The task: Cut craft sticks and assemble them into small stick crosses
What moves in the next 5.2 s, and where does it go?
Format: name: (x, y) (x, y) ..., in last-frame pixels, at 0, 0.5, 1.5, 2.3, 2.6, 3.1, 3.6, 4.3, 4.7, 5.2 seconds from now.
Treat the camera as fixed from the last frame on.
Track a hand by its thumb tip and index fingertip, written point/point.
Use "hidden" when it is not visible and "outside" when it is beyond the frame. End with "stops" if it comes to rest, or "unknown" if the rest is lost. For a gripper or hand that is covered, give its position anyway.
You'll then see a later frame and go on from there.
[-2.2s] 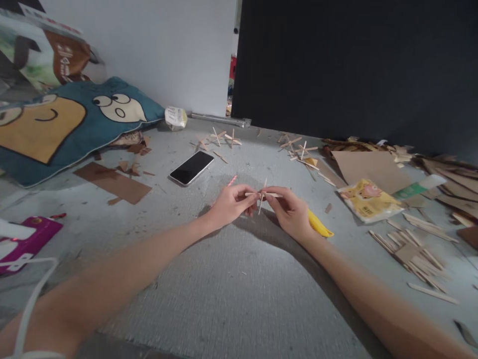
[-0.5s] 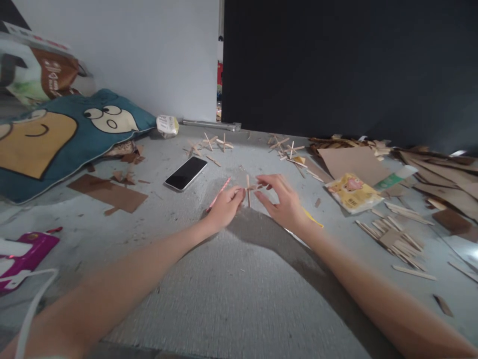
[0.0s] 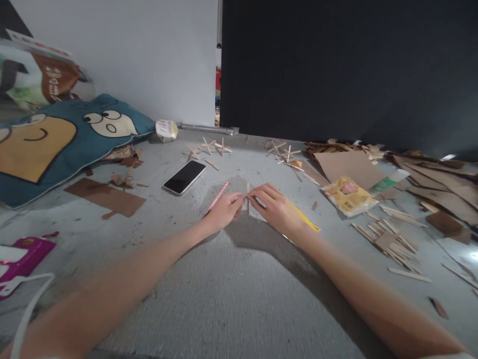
wooden craft stick cross: (248, 196) (249, 197) (249, 195) (250, 194) (253, 198) (257, 200) stops
yellow utility knife: (302, 216) (302, 216) hidden (287, 214) (270, 219) (275, 219) (274, 221) (274, 222) (273, 222) (269, 216)
left hand: (250, 196)/(240, 206) (249, 198)/(238, 206) (250, 195)/(238, 206) (246, 195)/(246, 208) (250, 200)/(245, 213) (252, 203)/(248, 217) (253, 206)/(249, 218) (255, 206)/(253, 216) (253, 208)/(253, 217) (254, 203)/(248, 217)
right hand: (250, 198)/(245, 201) (248, 200)/(245, 205) (256, 195)/(249, 194) (284, 221)/(281, 212) (269, 230)/(260, 213) (271, 227)/(260, 217) (269, 228)/(260, 228) (269, 228)/(260, 229) (269, 227)/(259, 227) (271, 229)/(262, 210)

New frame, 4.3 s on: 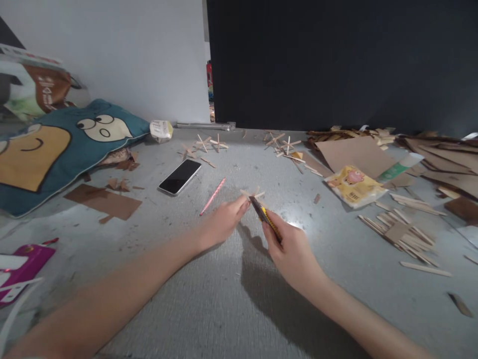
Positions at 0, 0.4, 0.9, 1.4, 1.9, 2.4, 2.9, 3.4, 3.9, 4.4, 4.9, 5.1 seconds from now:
wooden craft stick cross: (253, 197) (253, 198) (253, 196) (251, 194) (250, 195) (248, 199) (251, 206) (252, 208) (254, 210) (255, 209) stops
yellow utility knife: (267, 219) (266, 219) (263, 213) (266, 218) (266, 219) (292, 203) (292, 211) stops
left hand: (251, 203)/(251, 213) (249, 204)/(251, 213) (249, 199)/(245, 214) (246, 197)/(244, 212) (244, 196)/(242, 212) (241, 199)/(230, 216) (246, 201)/(236, 216) (248, 203)/(240, 218) (250, 207)/(242, 219) (252, 203)/(248, 211) (257, 210)/(264, 201) (257, 210)/(263, 204)
right hand: (266, 225)/(257, 226) (266, 224)/(256, 225) (268, 226)/(259, 206) (269, 228)/(257, 212) (266, 229)/(255, 215) (291, 203)/(286, 195) (257, 211)/(248, 200) (260, 212)/(247, 203) (261, 216)/(248, 208) (262, 214)/(253, 204) (264, 211)/(256, 207) (264, 210)/(261, 210)

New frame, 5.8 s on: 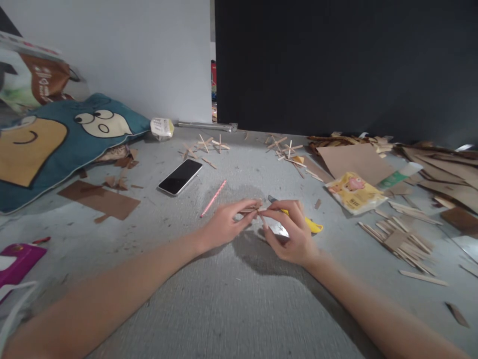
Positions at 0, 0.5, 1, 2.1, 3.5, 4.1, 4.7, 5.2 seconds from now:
left hand: (259, 213)/(263, 206) (258, 213)/(263, 208) (259, 214)/(264, 211) (257, 215)/(266, 210) (258, 218)/(269, 215) (256, 221)/(267, 221) (258, 219)/(267, 215) (261, 219)/(262, 216)
right hand: (266, 223)/(260, 214) (264, 229)/(256, 222) (258, 234)/(253, 223) (269, 212)/(264, 209) (268, 216)/(265, 214) (269, 219)/(269, 218) (267, 220)/(269, 219) (266, 220)/(263, 218)

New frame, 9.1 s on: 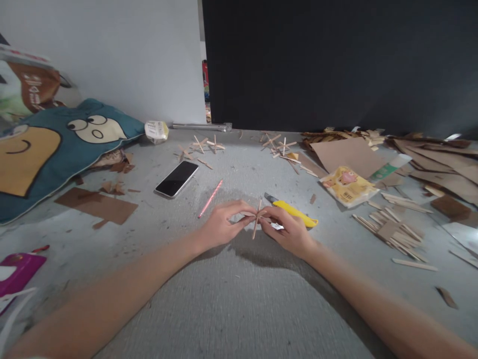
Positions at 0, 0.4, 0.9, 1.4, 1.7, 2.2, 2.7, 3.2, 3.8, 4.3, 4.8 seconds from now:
wooden craft stick cross: (257, 216) (258, 217) (258, 217) (257, 218) (256, 209) stops
left hand: (256, 218)/(260, 218) (257, 219)/(260, 221) (258, 218)/(260, 220) (257, 217)/(262, 219) (245, 203)/(247, 205) (255, 208)/(256, 208) (256, 209)/(255, 210) (254, 209)/(253, 211) (256, 211)/(255, 211) (254, 205)/(257, 208) (257, 210)/(258, 213)
right hand: (262, 222)/(258, 217) (263, 222)/(259, 218) (263, 221)/(259, 218) (264, 220)/(259, 219) (265, 215)/(259, 217) (260, 214)/(260, 221) (261, 215)/(260, 228) (261, 212)/(260, 226) (262, 213)/(260, 228) (262, 212)/(256, 218) (262, 212)/(258, 222)

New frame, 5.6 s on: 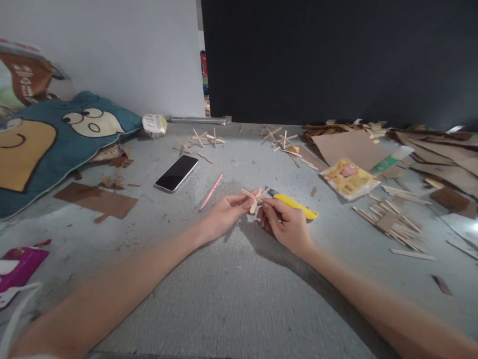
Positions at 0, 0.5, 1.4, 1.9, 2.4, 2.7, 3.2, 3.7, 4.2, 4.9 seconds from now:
left hand: (256, 200)/(260, 205) (261, 204)/(263, 203) (258, 200)/(260, 203) (258, 200)/(258, 204) (259, 201)/(257, 204) (255, 197)/(257, 203) (259, 203)/(254, 211) (259, 204)/(249, 210) (260, 208)/(247, 210) (254, 198)/(253, 193)
right hand: (263, 205)/(257, 211) (266, 203)/(261, 206) (265, 199)/(262, 205) (265, 200)/(268, 215) (264, 202)/(268, 215) (262, 205)/(265, 218) (262, 209)/(264, 221) (256, 221)/(264, 224) (244, 225)/(252, 206) (255, 213)/(253, 209)

